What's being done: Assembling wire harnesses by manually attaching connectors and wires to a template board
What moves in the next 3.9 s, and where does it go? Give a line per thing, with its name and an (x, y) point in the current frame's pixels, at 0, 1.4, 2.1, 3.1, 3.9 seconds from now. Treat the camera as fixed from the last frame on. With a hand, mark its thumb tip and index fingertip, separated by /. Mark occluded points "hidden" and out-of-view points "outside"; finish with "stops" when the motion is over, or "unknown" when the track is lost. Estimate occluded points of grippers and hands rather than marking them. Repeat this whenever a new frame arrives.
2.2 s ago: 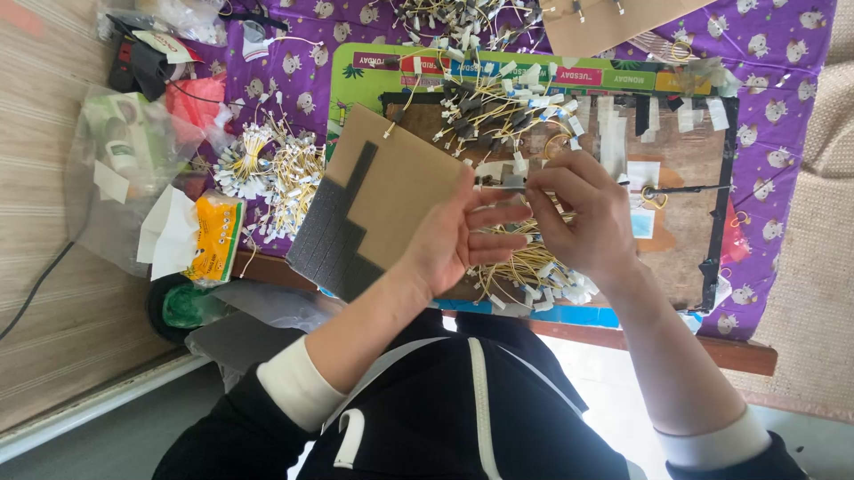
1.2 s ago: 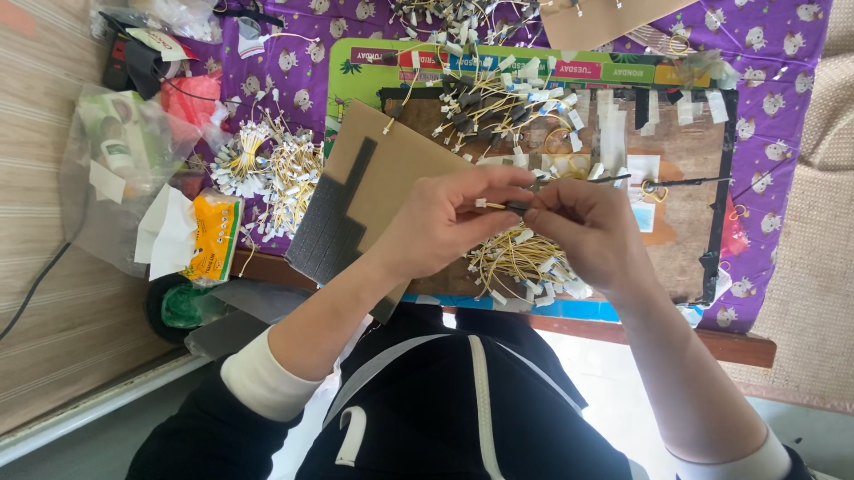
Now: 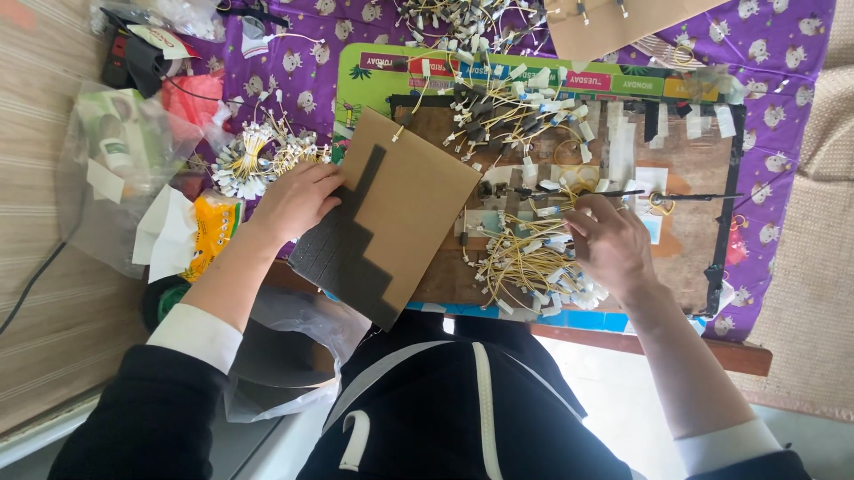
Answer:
yellow wire with white connectors: (558, 216) (525, 191) (531, 189) (534, 205) (532, 223)
black tape strip: hidden (478, 211) (522, 201) (537, 193) (537, 223)
left hand: (336, 201)/(342, 180) (477, 221)/(462, 207) (516, 212)/(509, 205) (503, 163)/(540, 191) (532, 244)/(551, 184)
right hand: (574, 220)/(563, 217) (576, 204)/(545, 198) (552, 199)/(548, 170) (557, 205)/(552, 211) (560, 228)/(551, 234)

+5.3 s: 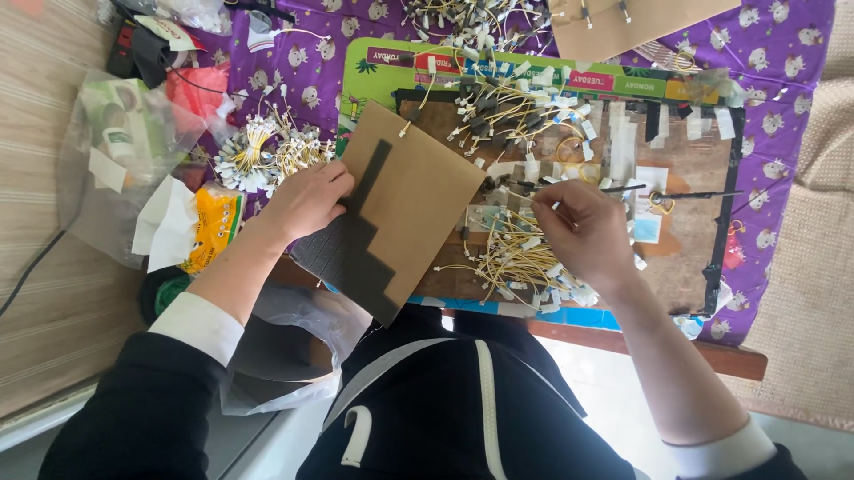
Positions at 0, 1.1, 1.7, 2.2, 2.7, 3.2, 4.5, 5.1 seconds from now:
brown backing sheet with black tape strips: (390, 213) (397, 198) (397, 198) (397, 198) (397, 198) (397, 198) (389, 204) (394, 198)
yellow wire with white connectors: (526, 197) (527, 181) (532, 179) (528, 205) (539, 208) (506, 107) hidden hidden
black tape strip: hidden (520, 192) (527, 186) (532, 209) (539, 208) hidden hidden hidden
left hand: (341, 209)/(343, 195) (513, 206)/(507, 201) (529, 190)/(532, 216) (535, 223)/(541, 187) (528, 204)/(534, 152) (518, 99)/(509, 90) (322, 213)/(309, 205) (373, 186)/(368, 168)
right hand: (538, 208)/(535, 200) (544, 190)/(544, 166) (553, 181)/(546, 181) (553, 198)/(546, 201) (554, 213)/(552, 219) (597, 294)/(599, 271) (592, 409)/(595, 419) (523, 219)/(532, 219)

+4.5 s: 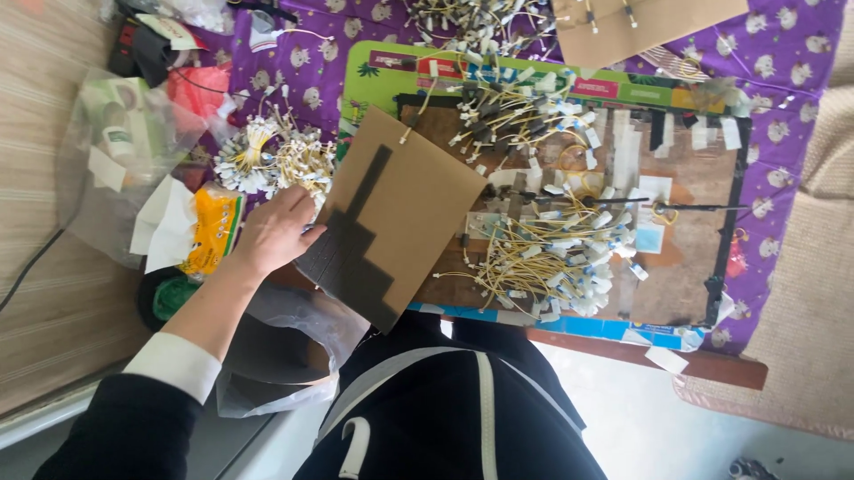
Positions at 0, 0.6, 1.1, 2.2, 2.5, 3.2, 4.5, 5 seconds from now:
black tape strip: hidden (374, 195) (408, 193) (522, 207) (525, 199) (528, 223) hidden hidden
left hand: (322, 225)/(309, 217) (372, 206)/(368, 187) (405, 205)/(401, 188) (523, 214)/(511, 210) (526, 197)/(503, 209) (543, 240)/(531, 193) (447, 147)/(466, 109) (372, 182)/(388, 142)
right hand: (591, 476)/outside (524, 234)/(534, 234) (539, 228)/(532, 221) (546, 208)/(539, 176) (550, 201)/(545, 198) (550, 225)/(547, 225) (508, 235)/(510, 231) (524, 238)/(521, 229)

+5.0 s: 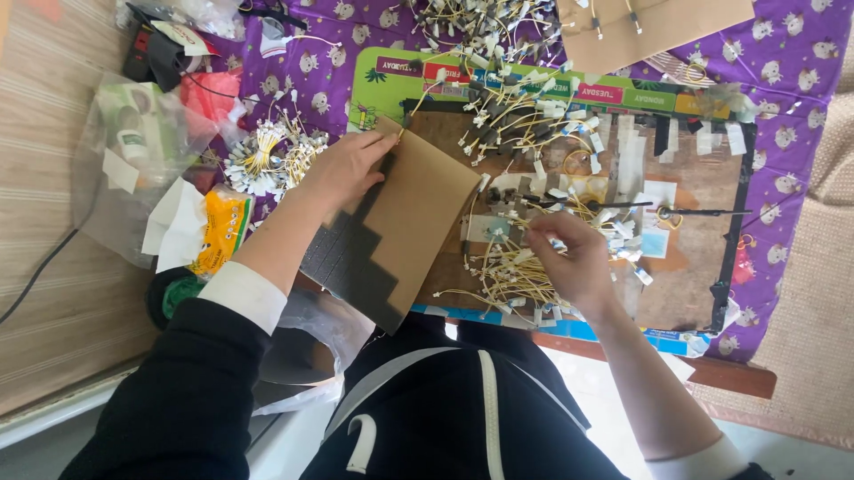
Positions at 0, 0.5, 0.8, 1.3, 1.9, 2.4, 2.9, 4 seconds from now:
brown backing sheet with black tape strips: (390, 224) (389, 222) (399, 218) (410, 211) stops
yellow wire with white connectors: (523, 227) (525, 195) (532, 199) (536, 193) (536, 195) (534, 211) (529, 215) hidden
black tape strip: hidden hidden hidden (533, 213) (537, 197) (540, 192) (534, 217) hidden
left hand: (380, 179)/(396, 140) (387, 183)/(382, 163) (387, 180)/(370, 170) (524, 230)/(516, 215) (535, 200)/(518, 206) (498, 155)/(543, 200) (539, 235)/(529, 174) (466, 125)/(468, 94)
right hand: (529, 235)/(526, 226) (537, 199)/(531, 201) (548, 205)/(543, 192) (551, 202)/(547, 187) (553, 197)/(549, 195) (552, 211)/(547, 215) (551, 222)/(545, 223) (559, 219)/(549, 227)

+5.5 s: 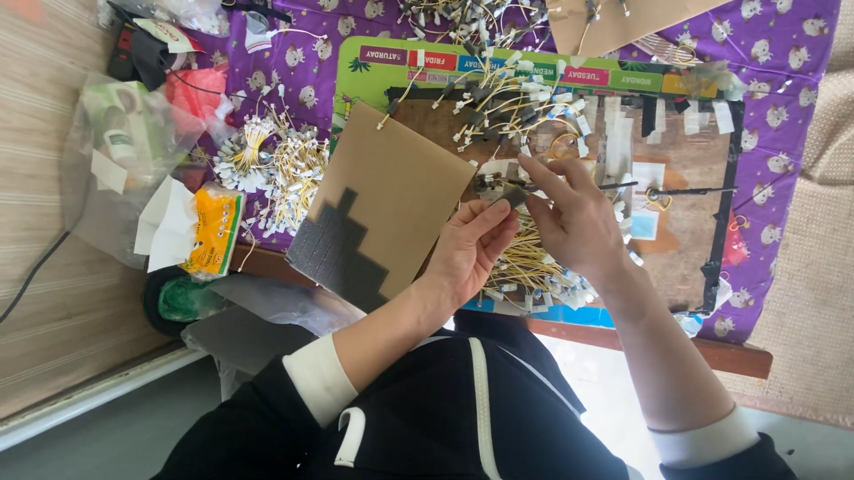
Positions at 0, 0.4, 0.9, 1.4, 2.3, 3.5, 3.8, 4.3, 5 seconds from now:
yellow wire with white connectors: (518, 185) (520, 184) (522, 184) (524, 202) (516, 208) hidden hidden hidden hidden
black tape strip: (344, 201) (344, 201) (344, 201) (344, 201) (344, 201) hidden hidden hidden (512, 197)
left hand: (502, 206)/(497, 208) (509, 204)/(501, 209) (523, 182)/(507, 201) (510, 186)/(527, 192) (529, 225)/(532, 157) (345, 224)/(343, 208) (347, 220)/(351, 200) (357, 220)/(341, 208) (506, 212)/(503, 208)
right hand: (537, 197)/(522, 159) (535, 195)/(527, 154) (537, 188)/(533, 188) (536, 196)/(529, 202) (540, 214)/(529, 231) (514, 183)/(507, 185) (511, 182)/(505, 185) (532, 190)/(523, 177) (533, 194)/(534, 174)

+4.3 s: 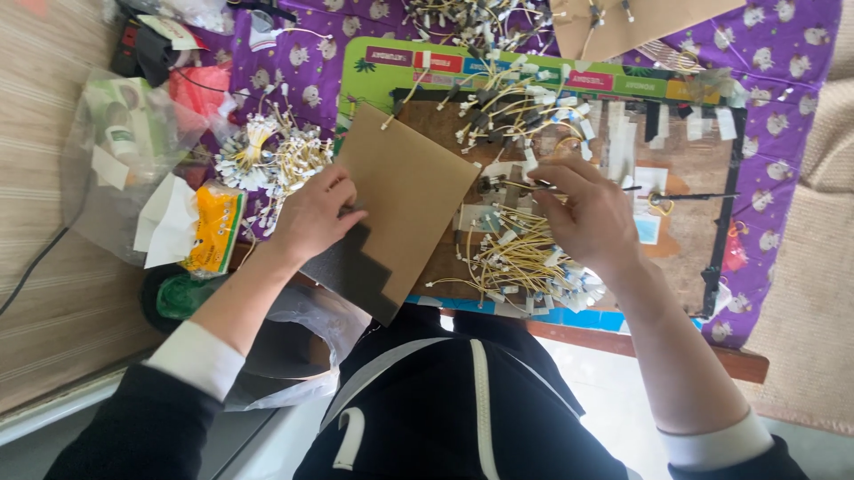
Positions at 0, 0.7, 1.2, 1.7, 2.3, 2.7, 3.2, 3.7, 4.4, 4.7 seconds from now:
yellow wire with white connectors: (523, 185) (527, 183) (527, 181) (528, 181) (531, 181) (524, 199) (521, 204) (513, 191) (420, 94) (420, 94)
black tape strip: hidden (518, 196) (526, 198) (522, 191) (527, 174) (529, 190) (524, 203) hidden hidden hidden
left hand: (362, 217)/(347, 205) (512, 211)/(508, 207) (518, 213)/(517, 212) (515, 206)/(511, 207) (528, 173)/(527, 209) (499, 149)/(541, 186) (513, 194)/(523, 166) (517, 203)/(535, 183) (357, 248)/(374, 226) (358, 252)/(362, 238)
right hand: (539, 189)/(530, 176) (539, 193)/(540, 173) (543, 190)/(539, 173) (542, 191)/(540, 175) (544, 183)/(541, 183) (550, 195)/(541, 202) (550, 208)/(538, 212) (547, 192)/(537, 203) (523, 221)/(524, 219) (541, 205)/(533, 203)

